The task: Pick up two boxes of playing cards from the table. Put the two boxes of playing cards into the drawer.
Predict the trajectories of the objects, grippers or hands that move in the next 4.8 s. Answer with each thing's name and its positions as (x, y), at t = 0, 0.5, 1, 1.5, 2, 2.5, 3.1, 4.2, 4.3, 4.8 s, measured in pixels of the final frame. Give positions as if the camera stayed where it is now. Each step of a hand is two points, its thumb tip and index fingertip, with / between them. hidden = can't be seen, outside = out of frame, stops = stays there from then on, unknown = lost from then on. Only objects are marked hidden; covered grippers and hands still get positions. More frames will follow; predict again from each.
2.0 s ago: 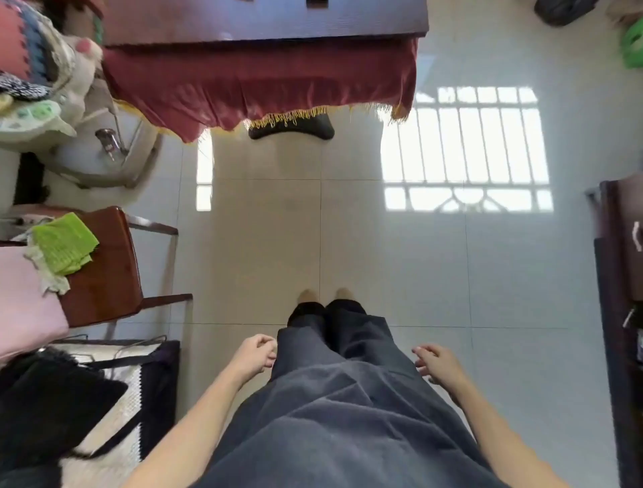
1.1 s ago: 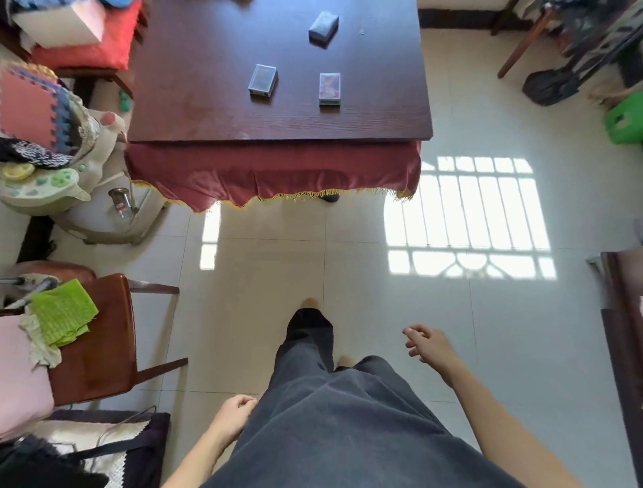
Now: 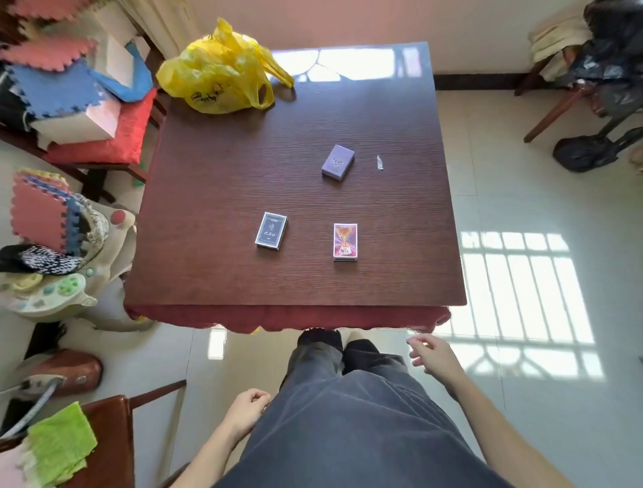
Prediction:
dark blue playing card box: (271, 230) (271, 230) (275, 226) (283, 235) (304, 274) (350, 299) (475, 458) outside outside outside
colorful pink playing card box: (346, 241) (346, 241) (344, 237) (345, 241) (372, 274) (411, 384) outside outside outside outside
left hand: (267, 400)/(271, 403) (280, 247)/(265, 224) (284, 238)/(278, 210) (291, 239)/(283, 216) (314, 275)/(307, 256) (354, 311)/(365, 289) outside/(503, 466) outside outside outside
right hand: (412, 345)/(409, 350) (341, 251)/(360, 236) (325, 248)/(342, 221) (333, 249)/(343, 224) (358, 286)/(375, 255) (396, 382)/(427, 373) outside outside outside outside

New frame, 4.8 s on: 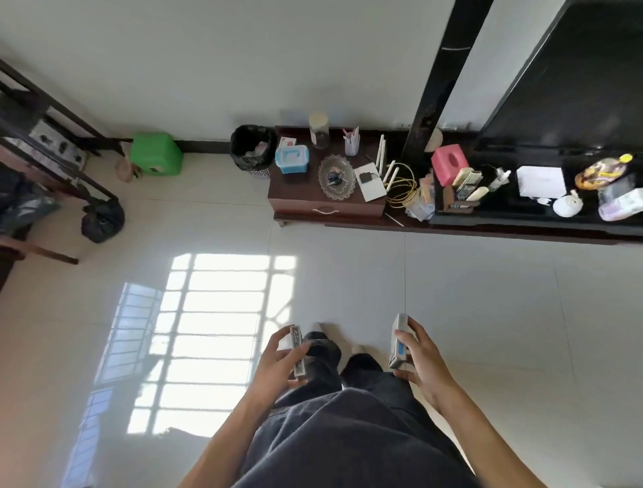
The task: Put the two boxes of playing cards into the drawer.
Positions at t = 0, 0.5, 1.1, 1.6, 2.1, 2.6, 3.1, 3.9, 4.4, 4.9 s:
dark blue playing card box: (295, 351) (269, 254) (282, 200) (294, 198) (295, 214) (288, 186) stops
colorful pink playing card box: (399, 341) (363, 251) (350, 194) (336, 191) (323, 203) (303, 184) stops
dark wooden drawer: (325, 209) (325, 209) (325, 209) (325, 209) (325, 209) (325, 209) (325, 209) (328, 210) (327, 214) (324, 226)
left hand: (309, 348)/(299, 331) (275, 242)/(268, 235) (289, 182)/(281, 181) (300, 184)/(294, 184) (294, 211)/(297, 206) (292, 186)/(286, 179) (294, 188)/(285, 179) (276, 194)/(272, 196) stops
right hand: (395, 334)/(398, 319) (355, 237)/(362, 232) (344, 178)/(349, 177) (332, 178)/(336, 178) (321, 204)/(317, 195) (297, 188)/(301, 174) (296, 190)/(299, 173) (322, 221)/(324, 213) (320, 228)/(323, 222) (320, 249)/(320, 242)

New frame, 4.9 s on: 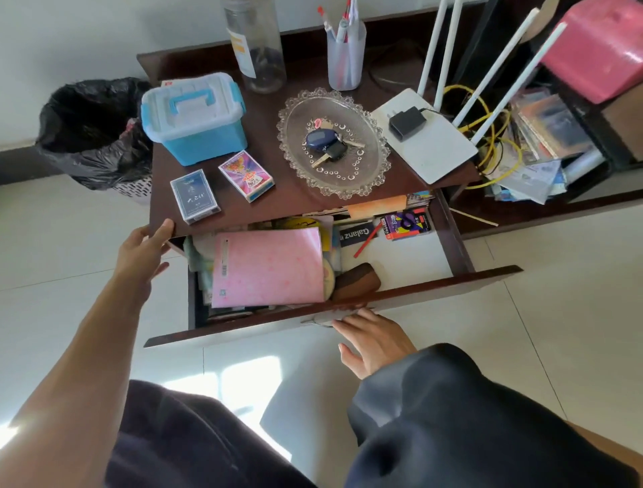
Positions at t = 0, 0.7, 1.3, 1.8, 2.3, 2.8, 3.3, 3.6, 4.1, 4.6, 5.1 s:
dark blue playing card box: (195, 196) (195, 196) (195, 196) (195, 196) (189, 191) (193, 190) (200, 189) (205, 204) (356, 279) (433, 279) (434, 285)
colorful pink playing card box: (246, 176) (246, 176) (240, 174) (242, 173) (407, 255) (417, 267) (420, 261) (419, 257) (423, 257) stops
left hand: (170, 220)/(165, 226) (167, 222)/(165, 226) (165, 222)/(140, 220) (209, 202)/(171, 198) (215, 203)/(177, 201) (217, 203)/(181, 198) (226, 206)/(187, 204) (223, 228)/(190, 207) (356, 306)/(346, 263) (357, 325)/(344, 316) (358, 325)/(345, 315)
right hand: (340, 347)/(333, 322) (342, 284)/(330, 283) (230, 190)/(229, 153) (231, 187)/(223, 147) (409, 272)/(383, 241) (426, 272)/(395, 261) (435, 262)/(400, 253) (415, 264)/(392, 232) (365, 292)/(336, 259) (435, 294)/(420, 266) (438, 285)/(418, 268)

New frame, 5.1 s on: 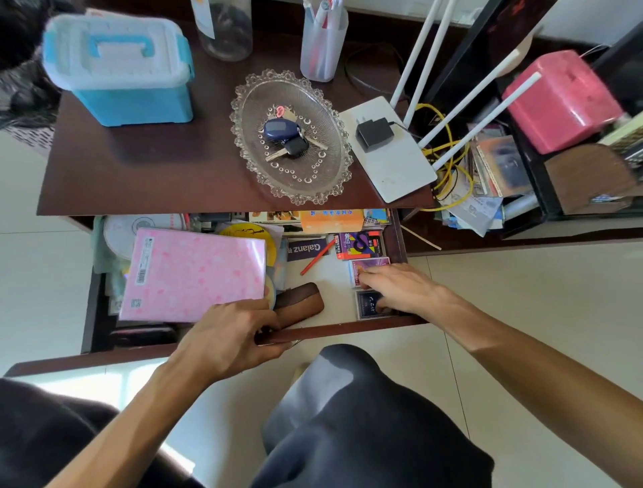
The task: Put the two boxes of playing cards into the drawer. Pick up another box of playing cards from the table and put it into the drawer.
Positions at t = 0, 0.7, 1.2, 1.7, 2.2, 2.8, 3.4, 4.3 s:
left hand: (291, 346)/(278, 332) (292, 344)/(280, 331) (292, 345)/(272, 333) (143, 378)/(144, 357) (113, 412)/(122, 387) unknown
right hand: (378, 304)/(362, 284) (349, 296)/(350, 284) (344, 291)/(342, 279) (375, 345)/(378, 322) (382, 379)/(384, 343) unknown

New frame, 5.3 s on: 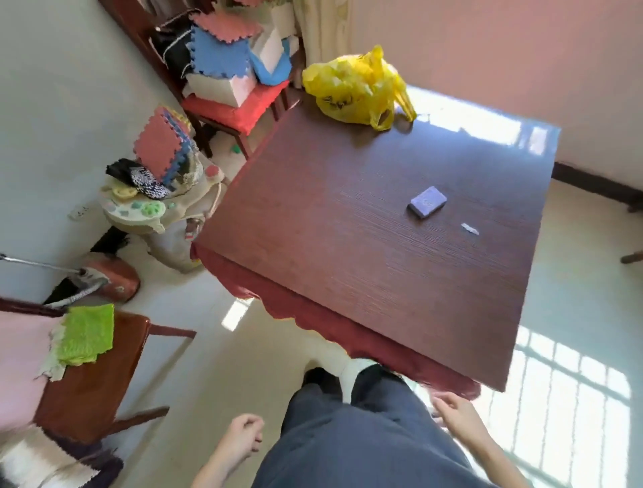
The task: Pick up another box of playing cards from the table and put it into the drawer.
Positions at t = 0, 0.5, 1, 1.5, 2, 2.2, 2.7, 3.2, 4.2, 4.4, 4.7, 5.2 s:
purple playing card box: (427, 202) (427, 202) (427, 202) (424, 203) (427, 231) (422, 294) outside outside outside outside outside outside
left hand: (256, 431)/(260, 433) (292, 313)/(296, 316) (276, 289)/(278, 293) (283, 270)/(286, 273) (273, 286)/(275, 289) (253, 299)/(255, 303) (288, 329)/(285, 331) (392, 470)/(387, 469) outside outside outside outside
right hand: (435, 410)/(430, 410) (435, 387)/(431, 387) (422, 207)/(445, 206) (418, 212)/(424, 191) (439, 218)/(423, 222) (441, 287)/(419, 277) outside outside outside outside outside outside

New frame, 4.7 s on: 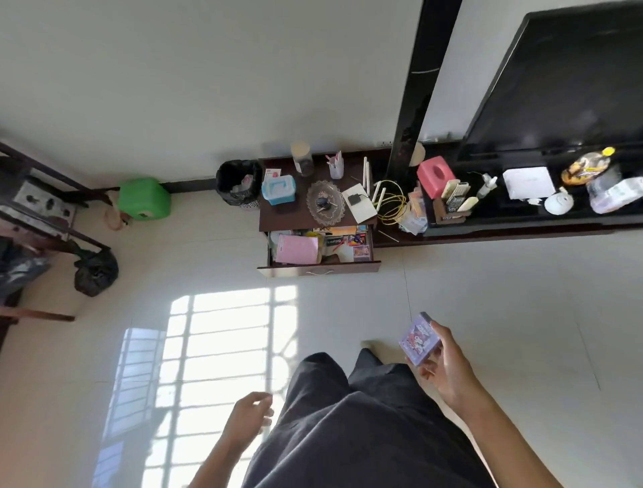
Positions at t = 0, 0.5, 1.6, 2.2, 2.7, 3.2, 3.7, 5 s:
purple playing card box: (419, 339) (382, 251) (362, 248) (355, 254) (357, 257) (357, 259) stops
left hand: (269, 406)/(273, 408) (254, 327)/(258, 331) (315, 268)/(312, 267) (316, 268)/(311, 268) (316, 269)/(311, 267) (316, 269)/(312, 268) (274, 271)/(268, 274) (272, 249)/(272, 251)
right hand: (428, 327)/(416, 331) (387, 240)/(380, 252) (359, 245)/(357, 244) (349, 259)/(352, 253) (348, 263)/(354, 257) (350, 260)/(355, 260) (361, 266)/(362, 272) (360, 247)/(360, 250)

